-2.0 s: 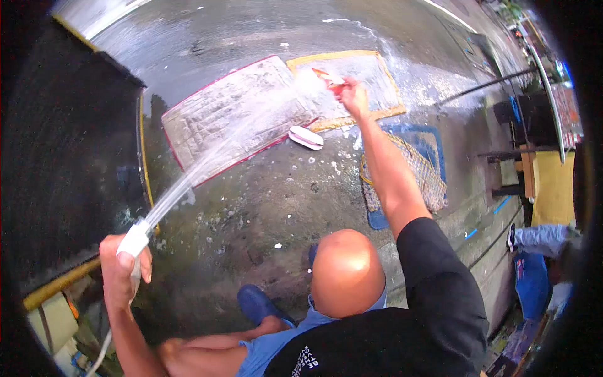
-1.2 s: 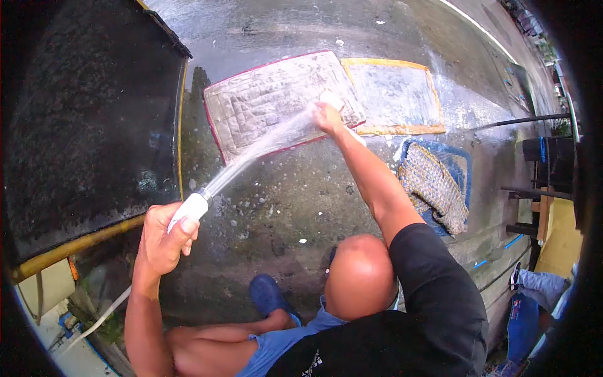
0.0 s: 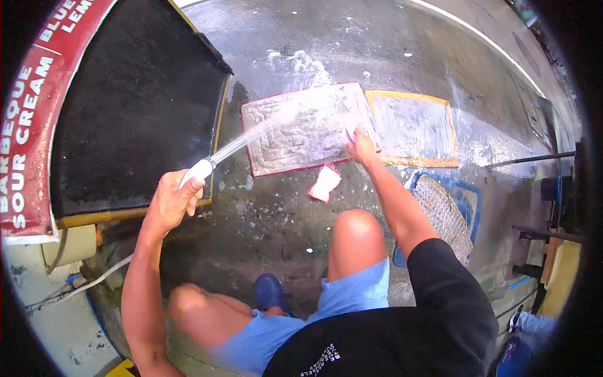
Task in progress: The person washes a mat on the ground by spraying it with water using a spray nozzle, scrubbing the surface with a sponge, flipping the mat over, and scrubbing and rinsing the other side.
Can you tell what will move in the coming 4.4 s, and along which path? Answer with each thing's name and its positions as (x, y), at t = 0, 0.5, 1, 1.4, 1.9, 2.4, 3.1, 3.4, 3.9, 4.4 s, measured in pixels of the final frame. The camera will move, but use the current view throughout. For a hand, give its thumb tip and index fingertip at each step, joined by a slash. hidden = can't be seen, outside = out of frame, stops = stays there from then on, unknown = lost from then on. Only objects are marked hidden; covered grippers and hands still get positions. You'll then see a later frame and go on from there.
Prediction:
white spray nozzle with hose: (198, 173) (211, 171) (207, 168) (214, 164) (210, 169) (205, 173) (204, 162) (202, 152) (194, 150) (196, 149)
white and purple scrub brush: (356, 139) (288, 132) (318, 124) (354, 123) (287, 127) (255, 164) (248, 148) (251, 149) (284, 103) (249, 103)
left hand: (204, 175)/(198, 195) (220, 168)/(211, 185) (212, 164)/(213, 178) (220, 161)/(215, 178) (216, 165)/(212, 181) (210, 169)/(208, 183) (210, 157)/(207, 167) (206, 147)/(205, 159) (194, 147)/(199, 157) (199, 145)/(199, 158)
right hand: (348, 144)/(356, 135) (281, 136)/(285, 130) (313, 131)/(321, 125) (350, 123)/(352, 120) (287, 132)/(293, 123) (254, 165)/(257, 157) (250, 152)/(257, 147) (255, 156)/(259, 149) (281, 110)/(290, 108) (248, 107)/(255, 102)

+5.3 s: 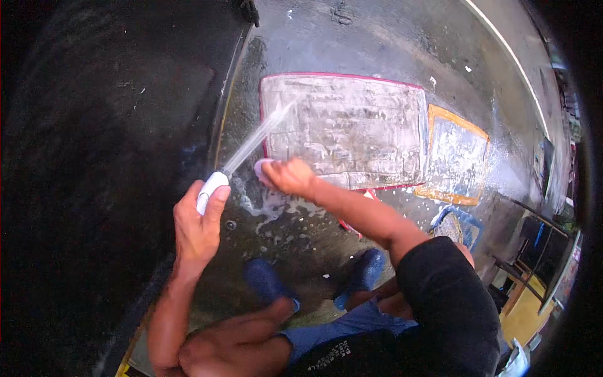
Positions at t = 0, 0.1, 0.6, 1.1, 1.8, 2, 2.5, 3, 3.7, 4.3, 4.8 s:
white spray nozzle with hose: (213, 188) (217, 193) (220, 202) (243, 202) (244, 205) (258, 208) (267, 197) (279, 200) (262, 191) (258, 183) (248, 178)
white and purple scrub brush: (266, 172) (270, 119) (280, 92) (276, 179) (313, 145) (295, 172) (312, 162) (343, 154) (424, 138) (367, 91) (379, 77)
left hand: (223, 188)/(216, 199) (228, 192)/(219, 203) (232, 203)/(221, 210) (259, 206)/(243, 206) (258, 206)/(245, 207) (273, 213)/(254, 215) (280, 200)/(265, 203) (290, 200)/(274, 214) (268, 191)/(260, 205) (265, 180)/(255, 202) (253, 173)/(244, 199)
right hand: (264, 177)/(270, 168) (271, 127)/(276, 119) (272, 122)/(282, 116) (270, 177)/(277, 159) (307, 146)/(323, 144) (288, 173)/(299, 161) (303, 163)/(317, 159) (365, 156)/(379, 153) (414, 128)/(417, 131) (361, 91)/(370, 90) (384, 75)/(392, 82)

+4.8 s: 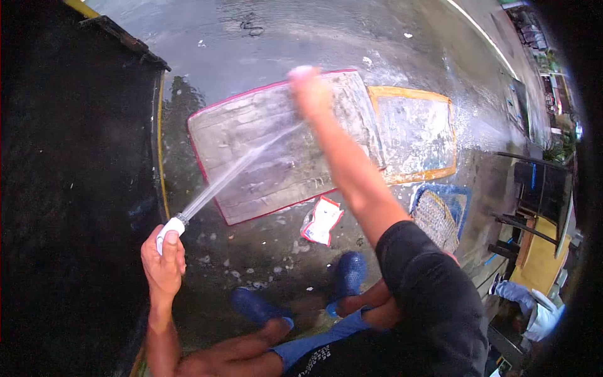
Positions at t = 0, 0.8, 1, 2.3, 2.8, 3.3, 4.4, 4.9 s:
white spray nozzle with hose: (171, 232) (168, 227) (166, 235) (171, 244) (188, 251) (197, 251) (194, 244) (192, 245)
white and purple scrub brush: (301, 77) (259, 104) (322, 79) (234, 138) (241, 187) hidden (377, 152) (359, 151)
left hand: (170, 228)/(176, 249) (170, 223)/(178, 239) (169, 233)/(176, 248) (177, 243)/(177, 253) (198, 253)/(192, 260) (208, 255)/(199, 256) (202, 242)/(199, 257) (200, 243)/(197, 258)
right hand: (303, 74)/(317, 77) (252, 107)/(264, 101) (304, 76)/(311, 79) (229, 143)/(241, 136) (240, 189)/(251, 187) (220, 217)/(229, 208) (365, 151)/(376, 156) (345, 147)/(357, 150)

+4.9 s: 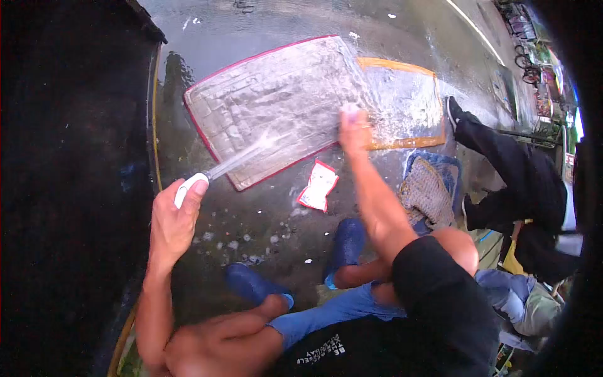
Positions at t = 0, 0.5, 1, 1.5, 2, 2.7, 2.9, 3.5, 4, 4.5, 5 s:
white spray nozzle with hose: (192, 187) (190, 184) (181, 193) (170, 205) (177, 193) (186, 200) (194, 196) (191, 188) (198, 188) (192, 206) (185, 205)
white and purple scrub brush: (351, 114) (265, 117) (254, 133) (244, 141) (272, 136) (262, 89) (200, 139) (268, 86) (275, 84) (284, 142) (271, 135)
grey mat with red trim: (277, 108) (277, 108) (281, 109) (282, 106) (258, 136) stops
left hand: (201, 181)/(196, 205) (201, 179)/(194, 201) (193, 189)/(181, 204) (182, 199)/(176, 214) (188, 187)/(181, 208) (197, 195)/(189, 207) (205, 192)/(194, 207) (204, 185)/(191, 200) (212, 188)/(197, 198) (205, 206)/(194, 204) (198, 205)/(185, 206)
right hand: (338, 110)/(349, 114) (249, 148)/(267, 121) (226, 171)/(243, 136) (230, 163)/(230, 151) (266, 142)/(281, 134) (244, 96)/(258, 97) (195, 144)/(207, 133) (255, 90)/(271, 86) (268, 89)/(283, 86) (278, 150)/(292, 135) (265, 140)/(279, 127)

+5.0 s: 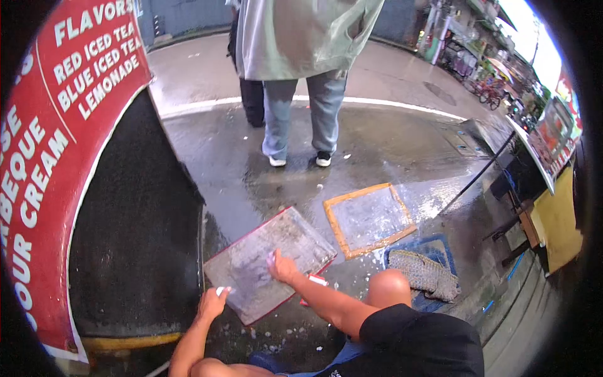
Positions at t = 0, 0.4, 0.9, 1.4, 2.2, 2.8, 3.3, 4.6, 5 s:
white spray nozzle with hose: (220, 291) (224, 289) (221, 287) (223, 284) (216, 280) (190, 364) outside hidden hidden
white and purple scrub brush: (272, 258) (279, 271) (254, 271) (283, 272) (257, 242) (481, 236) hidden hidden hidden
left hand: (229, 289)/(220, 294) (232, 288)/(223, 293) (229, 284)/(219, 292) (230, 282)/(218, 286) (224, 277)/(203, 278) (211, 363)/(190, 370) outside unknown
right hand: (268, 260)/(276, 253) (272, 276)/(281, 265) (248, 271)/(253, 272) (279, 279)/(286, 268) (250, 258)/(249, 231) (483, 253)/(480, 215) unknown

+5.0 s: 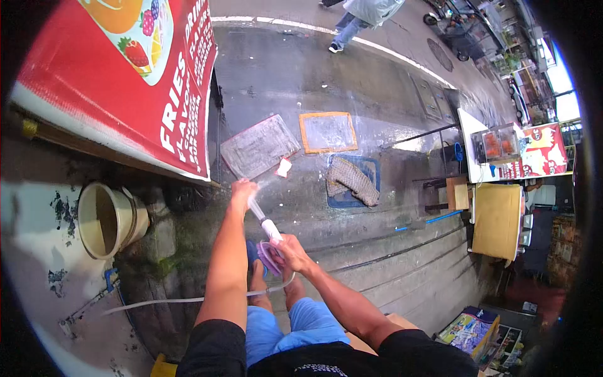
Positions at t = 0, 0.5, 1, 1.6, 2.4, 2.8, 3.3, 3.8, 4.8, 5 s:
white spray nozzle with hose: (270, 230) (256, 198) (256, 183) (268, 158) (246, 146) (251, 146) (252, 147) (250, 148) (251, 150) (254, 151)
white and purple scrub brush: (270, 257) (253, 223) (284, 182) (307, 152) (285, 152) (297, 151) (303, 151) (301, 153) (322, 152) (310, 142)
red and white detergent packet: (284, 168) (284, 168) (284, 168) (284, 168) (284, 168) (284, 168) (292, 162) (292, 162) (307, 159) (319, 157)
left hand: (257, 185)/(255, 184) (254, 197)/(259, 207) (262, 187)/(252, 190) (273, 157)/(266, 161) (250, 147)/(245, 148) (256, 147)/(250, 149) (255, 148)/(250, 150) (253, 150)/(248, 152) (254, 152)/(249, 153) (258, 153)/(253, 155)
right hand: (271, 238)/(273, 250) (252, 205)/(252, 216) (257, 197)/(255, 194) (304, 158)/(309, 152) (282, 161)/(282, 152) (291, 158)/(295, 149) (302, 155)/(306, 151) (298, 159)/(303, 154) (319, 154)/(323, 153) (306, 143)/(309, 141)

